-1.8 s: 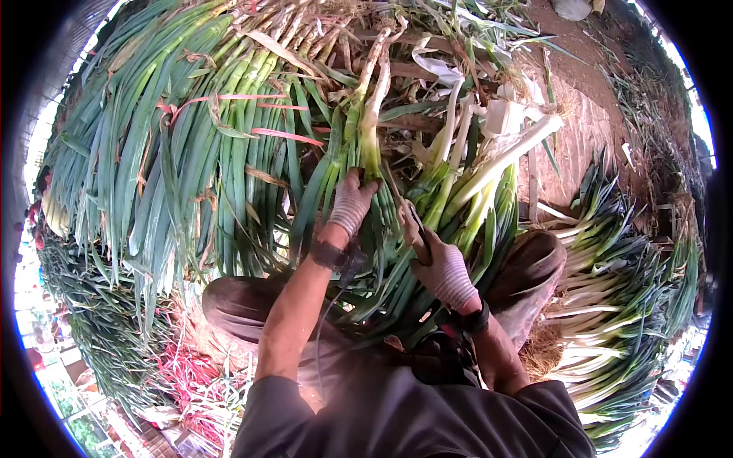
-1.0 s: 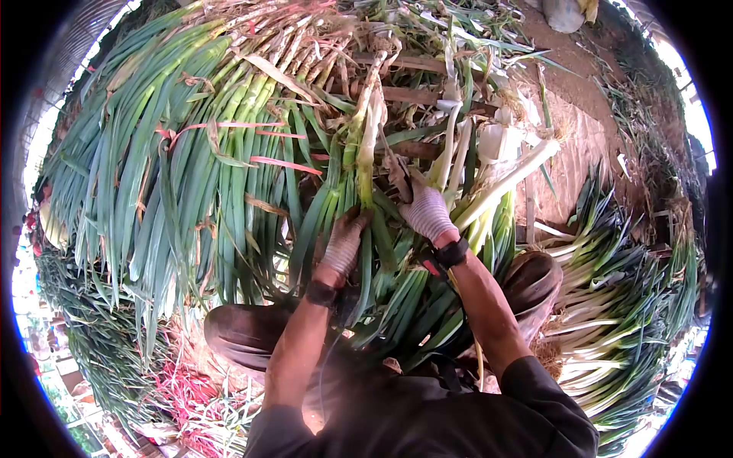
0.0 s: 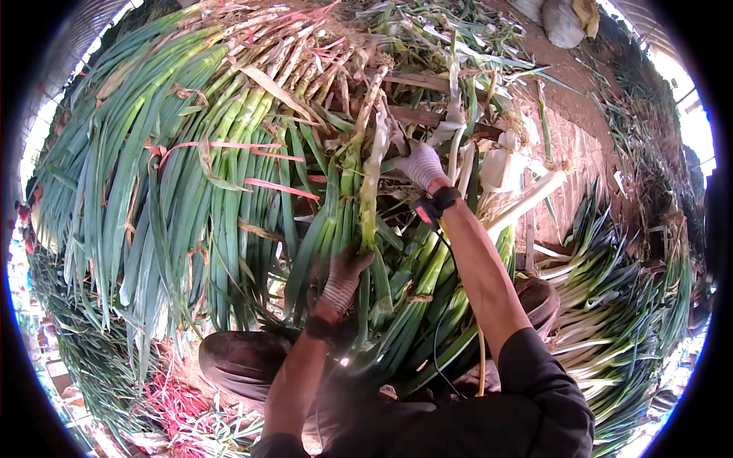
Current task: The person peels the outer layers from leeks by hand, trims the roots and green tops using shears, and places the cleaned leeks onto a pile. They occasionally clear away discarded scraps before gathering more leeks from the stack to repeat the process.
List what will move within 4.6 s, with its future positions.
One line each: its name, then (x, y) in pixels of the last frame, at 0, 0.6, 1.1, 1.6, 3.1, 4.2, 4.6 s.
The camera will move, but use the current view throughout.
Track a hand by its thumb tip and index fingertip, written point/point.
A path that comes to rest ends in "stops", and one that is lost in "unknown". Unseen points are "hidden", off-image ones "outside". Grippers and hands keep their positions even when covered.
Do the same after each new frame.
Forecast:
metal peeling tool: (397, 137) (418, 277) (453, 274) (387, 249) (396, 229) (395, 150) (437, 243)
leek: (368, 218) (378, 250) (421, 271) (403, 246) stops
leek: (348, 183) (348, 183) (348, 183) (343, 197) (368, 213) (370, 207) (393, 229)
left hand: (372, 255)/(369, 243) (383, 267)/(376, 247) (418, 287)/(407, 266) (333, 218)/(324, 201) (371, 235)/(360, 228) (371, 240)/(365, 234) (398, 254)/(386, 248)
right hand: (398, 161)/(404, 152) (429, 318)/(430, 286) (447, 304)/(456, 270) (392, 284)/(402, 262) (397, 257)/(406, 234) (395, 171)/(403, 160) (435, 272)/(442, 242)

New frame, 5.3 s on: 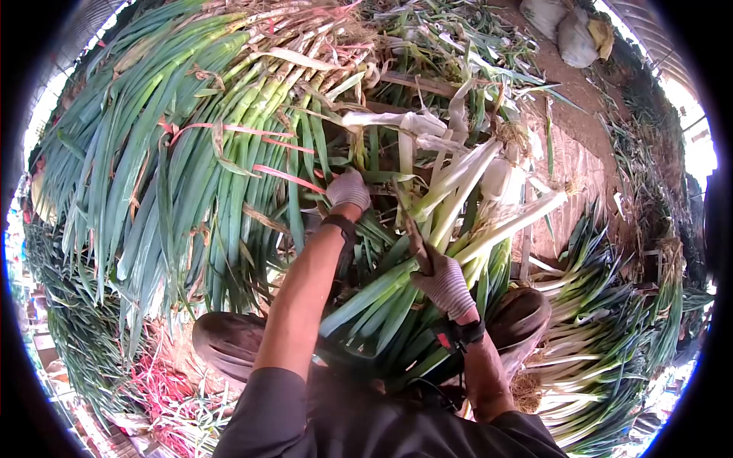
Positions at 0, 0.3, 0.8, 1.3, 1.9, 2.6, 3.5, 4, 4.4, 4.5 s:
metal peeling tool: (415, 238) (414, 248) (415, 292) (381, 295) (379, 275) (378, 245) (381, 180) (388, 192) (404, 206) (425, 214)
thin leek: (356, 155) (353, 200) (357, 245) (346, 246) (343, 251) (343, 248) (346, 246) (352, 249) (368, 249) (375, 255)
left hand: (365, 190)/(353, 181) (362, 229)/(346, 218) (363, 271)/(342, 255) (349, 262)/(330, 247) (343, 263)/(330, 250) (348, 265)/(333, 259) (352, 268)/(338, 257) (357, 272)/(342, 261) (360, 275)/(354, 269) (363, 279)/(359, 274)
right hand: (415, 276)/(422, 244) (415, 292)/(423, 257) (415, 341)/(423, 307) (384, 342)/(394, 312) (374, 317)/(385, 295) (371, 285)/(384, 273) (371, 197)/(384, 194) (381, 218)/(392, 209) (393, 232)/(406, 222) (413, 243)/(426, 233)

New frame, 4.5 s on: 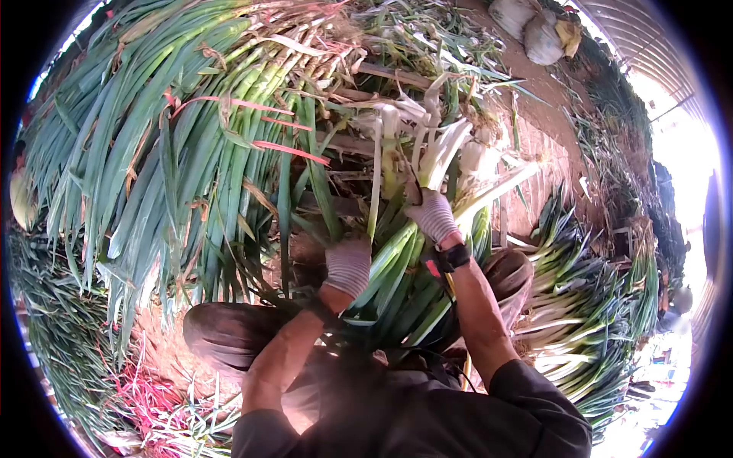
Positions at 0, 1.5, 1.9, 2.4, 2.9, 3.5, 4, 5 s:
metal peeling tool: (412, 188) (497, 251) (489, 278) (447, 324) stops
leek: (433, 177) (433, 177) (433, 177) (395, 212) hidden hidden hidden hidden
thin leek: (372, 223) (407, 201) (412, 194) (395, 188) hidden hidden hidden hidden
bunch of leeks: hidden hidden hidden hidden (409, 209) (419, 159) (433, 172) (404, 215)
left hand: (362, 247)/(358, 243) (413, 216)/(401, 202) (423, 219)/(405, 199) (408, 208)/(399, 194) (403, 201)/(397, 191) (419, 176)/(410, 149) (435, 219)/(423, 191) outside
right hand: (408, 208)/(418, 201) (499, 277)/(500, 267) (494, 304)/(502, 290) (488, 277)/(491, 259) (417, 193)/(442, 187) (431, 114)/(434, 114) (406, 182)/(422, 151) (389, 252)/(399, 208)

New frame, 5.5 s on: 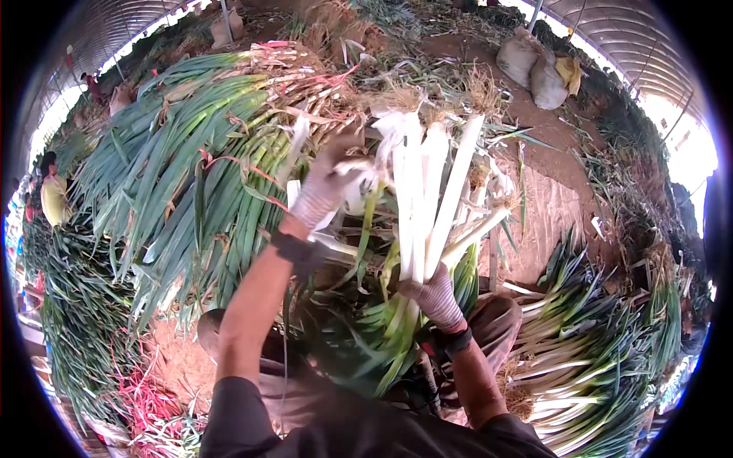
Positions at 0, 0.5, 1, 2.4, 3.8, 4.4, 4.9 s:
bunch of leeks: (419, 258) (409, 269) (396, 264) (539, 279) (512, 244) (525, 317) (584, 296)
peeled leek skins and leaves: (364, 200) (359, 211) (340, 197) (465, 74) hidden hidden hidden
left hand: (365, 172)/(362, 136) (377, 179)/(391, 152) (374, 144)/(381, 117) (495, 54)/(492, 21) (525, 254)/(522, 236) (493, 318)/(506, 291) (588, 281)/(593, 250)
right hand: (401, 286)/(404, 269) (392, 312)/(387, 274) (385, 301)/(382, 273) (534, 287)/(534, 264) (474, 269)/(483, 239) (559, 268)/(560, 250) (630, 242)/(635, 227)

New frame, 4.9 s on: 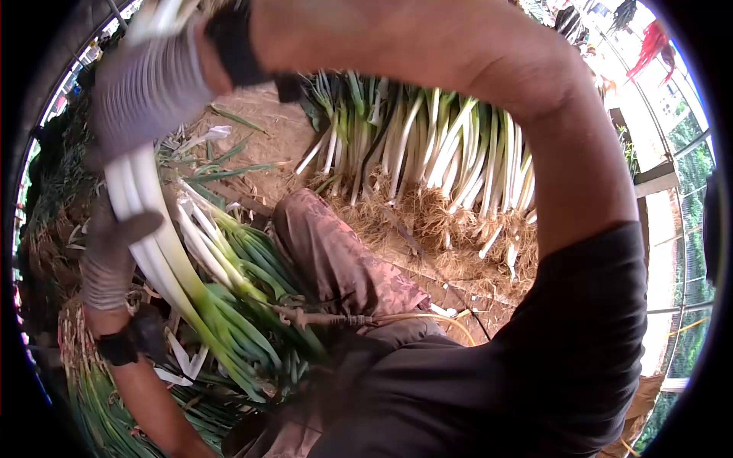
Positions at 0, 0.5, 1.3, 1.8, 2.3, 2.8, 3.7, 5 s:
bunch of leeks: (155, 240) (584, 70) (576, 201) hidden hidden hidden hidden hidden
thick leek: (223, 269) (223, 269) (223, 269) (230, 280) (196, 301) (199, 334) (227, 289) (193, 303)
thick leek: hidden hidden hidden hidden (150, 332) (150, 332) (216, 279) (146, 316)
left hand: (151, 221)/(147, 179) (149, 254)/(138, 247) (195, 292)/(196, 280) (244, 302)/(236, 301) (167, 299)/(142, 295) (129, 298)/(131, 296) (224, 261)/(215, 261) (149, 312)/(136, 311)
right hand: (115, 150)/(95, 154) (589, 92)/(602, 83) (567, 225)/(573, 230) (272, 234)/(271, 228) (177, 291)/(178, 287) (185, 323)/(195, 335) (204, 261)/(206, 265) (169, 306)/(167, 299)

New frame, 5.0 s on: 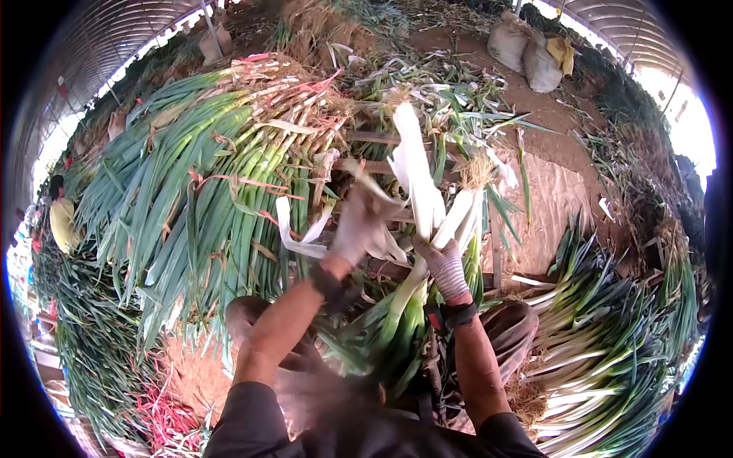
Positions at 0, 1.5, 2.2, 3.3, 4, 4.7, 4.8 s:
thick leek: (424, 263) (437, 255) (402, 257) (379, 272) (398, 240) (413, 235) (416, 237)
thick leek: (426, 235) (446, 236) (414, 268) (349, 278) (287, 289) (306, 270) (353, 279)
left hand: (402, 216)/(387, 191) (369, 149)/(353, 86) (460, 198)/(443, 152) (407, 226)/(387, 176) (345, 135)/(334, 112) (367, 221)/(359, 202) (402, 243)/(391, 218)
right hand: (414, 238)/(416, 229) (433, 219)/(436, 216) (414, 220)/(421, 184) (434, 68)/(430, 65) (476, 96)/(476, 106) (486, 97)/(506, 124) (469, 100)/(494, 124)

